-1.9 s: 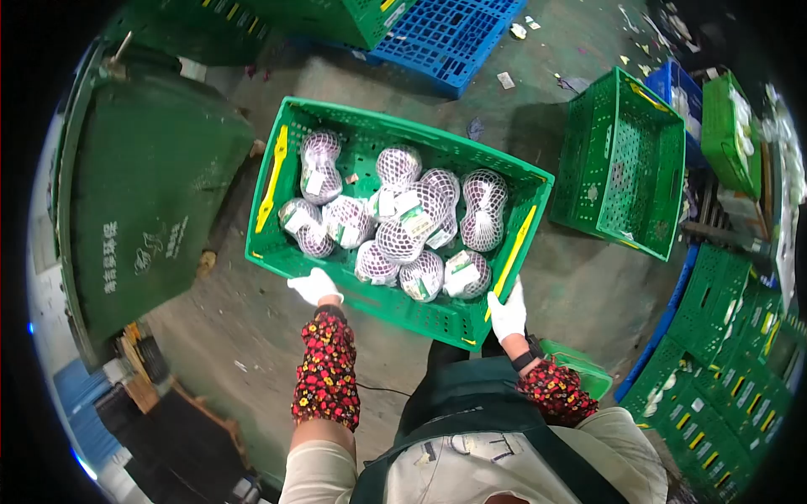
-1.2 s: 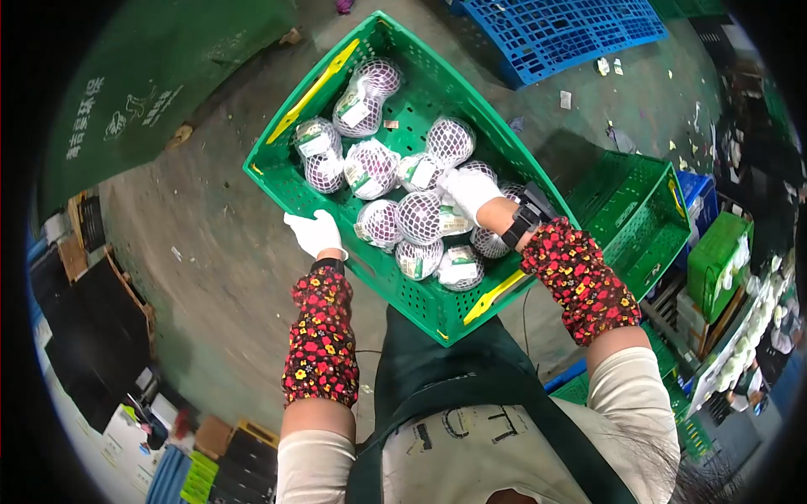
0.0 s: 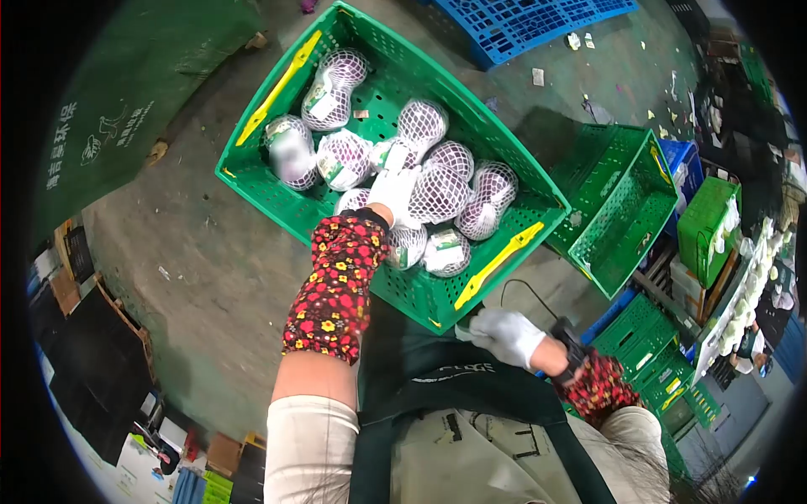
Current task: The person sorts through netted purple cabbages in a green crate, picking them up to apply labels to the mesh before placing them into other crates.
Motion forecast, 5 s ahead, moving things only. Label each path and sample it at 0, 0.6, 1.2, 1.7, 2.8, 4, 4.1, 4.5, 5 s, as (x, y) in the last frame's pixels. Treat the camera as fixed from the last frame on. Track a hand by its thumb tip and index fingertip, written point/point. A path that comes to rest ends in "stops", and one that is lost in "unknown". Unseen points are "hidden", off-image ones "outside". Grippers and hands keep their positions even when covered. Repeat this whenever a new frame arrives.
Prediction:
netted purple cabbage pack: (435, 195) (444, 208) (465, 205) stops
left hand: (416, 222)/(415, 165) (437, 209)/(435, 189) (404, 213)/(395, 194) (390, 192)/(367, 151) (341, 177)/(312, 143) (363, 145)/(366, 137) (360, 142)/(359, 137) (351, 145)/(351, 145) (349, 145)/(346, 145)
right hand: (477, 341)/(484, 336) (490, 269)/(480, 261) (378, 149)/(385, 141) (390, 164)/(395, 159) (368, 160)/(367, 149) (358, 175)/(364, 166) (360, 172)/(365, 166) (354, 180)/(355, 177) (378, 306)/(381, 302)

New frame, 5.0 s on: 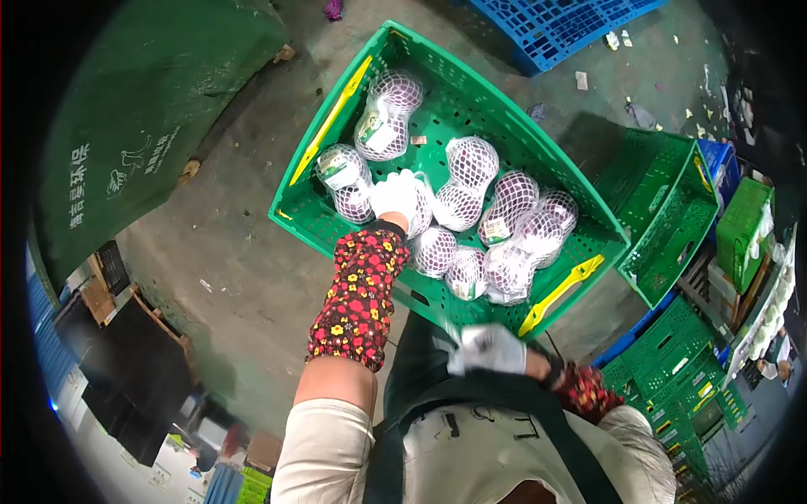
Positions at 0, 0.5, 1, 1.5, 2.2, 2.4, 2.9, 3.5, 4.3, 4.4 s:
netted purple cabbage pack: (388, 115) (391, 112) (402, 122) (403, 130) (417, 133) (420, 125) stops
netted purple cabbage pack: (347, 181) (347, 181) (347, 181) (347, 181) (347, 181) (347, 181) (346, 186) (353, 190) (370, 216) (376, 213)
bunch of labels and plastic film: hidden hidden hidden hidden (475, 224) (448, 213) hidden hidden hidden hidden
left hand: (409, 181)/(405, 180) (389, 154)/(367, 126) (403, 166)/(387, 147) (393, 115)/(381, 84) (399, 125)/(393, 98) (323, 166)/(313, 148) (307, 187)/(303, 168) (321, 180)/(319, 157) (352, 172)/(358, 154) (376, 186)/(379, 176)
right hand: (461, 361)/(464, 358) (420, 134)/(422, 133) (394, 128)/(404, 122) (399, 132)/(410, 129) (469, 204)/(464, 199) (432, 181)/(428, 176) (324, 169)/(341, 148) (335, 169)/(340, 160) (392, 233)/(390, 227) (382, 214)/(378, 208)

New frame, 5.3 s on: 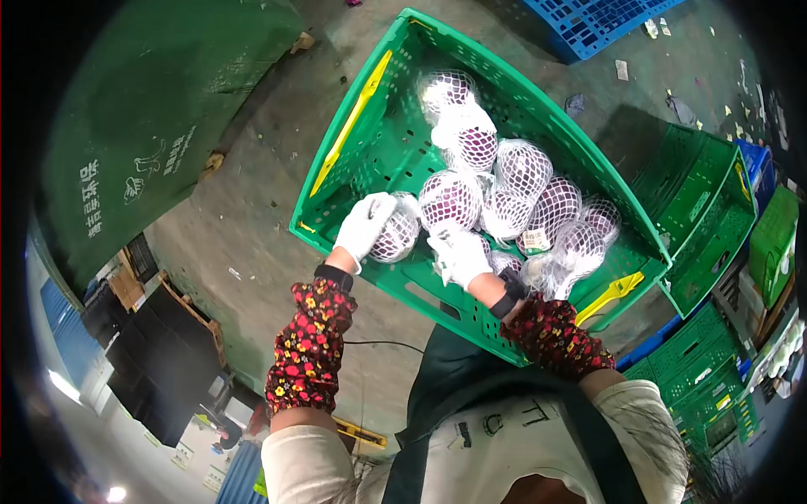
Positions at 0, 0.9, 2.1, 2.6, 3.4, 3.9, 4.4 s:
netted purple cabbage pack: (567, 258) (567, 258) (570, 260) (414, 195) (408, 108) stops
netted purple cabbage pack: (395, 228) (394, 222) (377, 196) stops
netted purple cabbage pack: (551, 213) (551, 213) (551, 213) (557, 216) (553, 225) (556, 238) (561, 245)
bunch of labels and plastic film: (444, 258) (415, 311) (575, 332) hidden hidden (551, 305) (598, 332)
left hand: (388, 206)/(386, 201) (392, 209)/(388, 197) (570, 279)/(558, 228) (434, 220)/(396, 183) (555, 231)/(576, 217) (563, 233)/(585, 216) (574, 262)/(583, 239)
right hand: (431, 246)/(432, 243) (414, 272)/(403, 268) (579, 307)/(581, 307) (553, 244)/(548, 227) (548, 252)/(551, 241) (552, 292)/(547, 292) (596, 333)/(596, 321)

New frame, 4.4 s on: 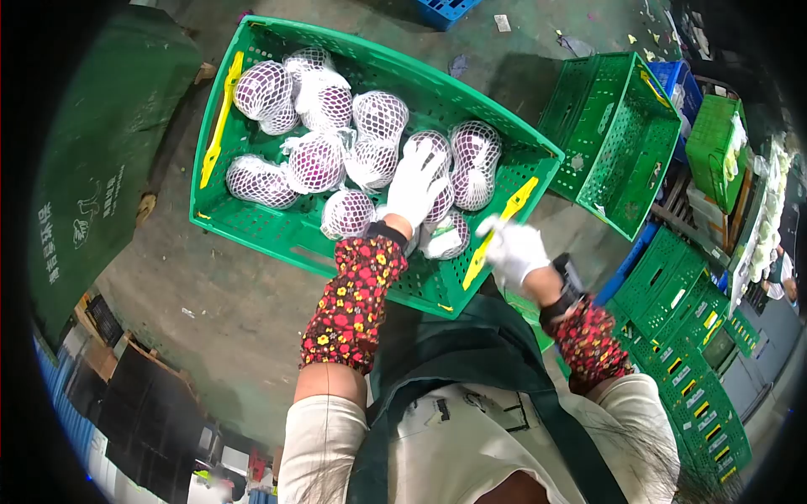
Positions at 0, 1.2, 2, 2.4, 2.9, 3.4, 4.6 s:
netted purple cabbage pack: (445, 234) (438, 243) (434, 248) (439, 239) (442, 234) (442, 234) (448, 229)
bunch of labels and plastic film: (494, 246) hidden hidden hidden hidden hidden (503, 336)
left hand: (443, 182)/(445, 156) (441, 240)/(435, 230) (395, 251)/(385, 214) (451, 266)/(443, 254) (445, 231)/(424, 234) (451, 238)/(416, 239) (452, 249)/(440, 211)
right hand: (492, 247)/(486, 235) (427, 232)/(430, 227) (424, 244)/(427, 243) (433, 227)/(433, 222) (432, 228)/(432, 223) (433, 230)/(431, 226) (495, 352)/(518, 348)

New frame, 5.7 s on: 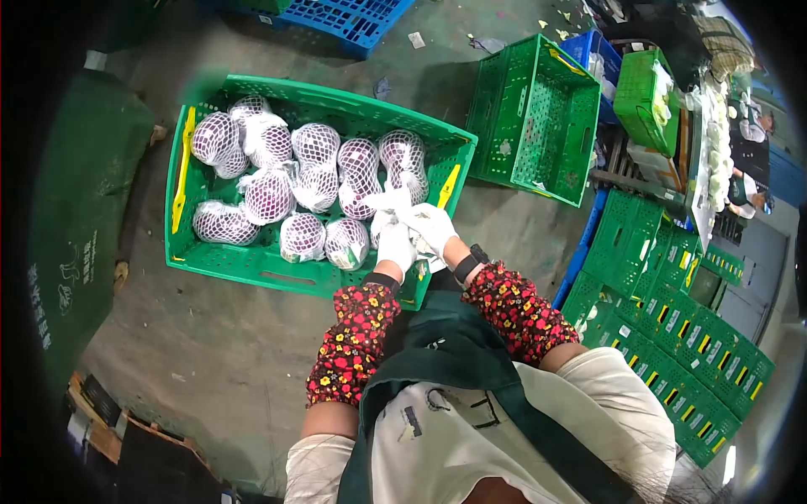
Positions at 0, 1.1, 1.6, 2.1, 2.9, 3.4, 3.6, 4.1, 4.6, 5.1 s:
bunch of labels and plastic film: (403, 212) (583, 245) (613, 173) (691, 144) hidden hidden hidden hidden hidden hidden
left hand: (416, 243)/(405, 216) (494, 200)/(486, 162) (614, 168)/(609, 163) (598, 155)/(584, 146) (638, 180)/(630, 167) (654, 191)/(641, 166) (644, 192)/(628, 166) (404, 284)/(396, 270) (295, 306)/(288, 291) (348, 238)/(353, 221)
right hand: (402, 221)/(401, 219) (596, 231)/(592, 233) (613, 179)/(606, 172) (703, 145)/(693, 133) (665, 171)/(658, 161) (661, 190)/(657, 182) (659, 186)/(658, 183) (558, 184)/(551, 174) (351, 257)/(351, 245) (361, 249)/(358, 247)

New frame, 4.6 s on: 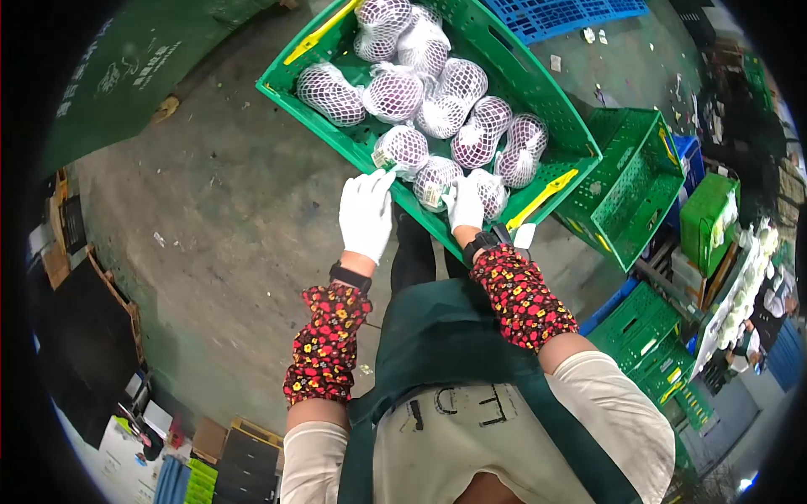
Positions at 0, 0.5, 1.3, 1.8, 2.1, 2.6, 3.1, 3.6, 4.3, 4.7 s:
netted purple cabbage pack: (401, 151) (401, 151) (401, 151) (409, 145) (399, 147) (389, 146) (415, 153) (414, 156) (422, 150) (419, 147)
left hand: (387, 196)/(391, 175) (451, 176)/(461, 165) (458, 188)/(459, 168) (411, 133)/(412, 113) (376, 145)/(382, 138) (385, 139)/(388, 138) (402, 159)/(405, 132) (404, 168)/(413, 127) (438, 158)/(420, 117) (417, 114)/(419, 93)
right hand: (446, 194)/(454, 183) (453, 195)/(451, 192) (442, 232)/(437, 230) (489, 199)/(482, 185) (419, 155)/(420, 134) (399, 137)/(401, 136) (418, 173)/(419, 173) (428, 189)/(422, 180) (526, 294)/(522, 295) (564, 231)/(558, 226)

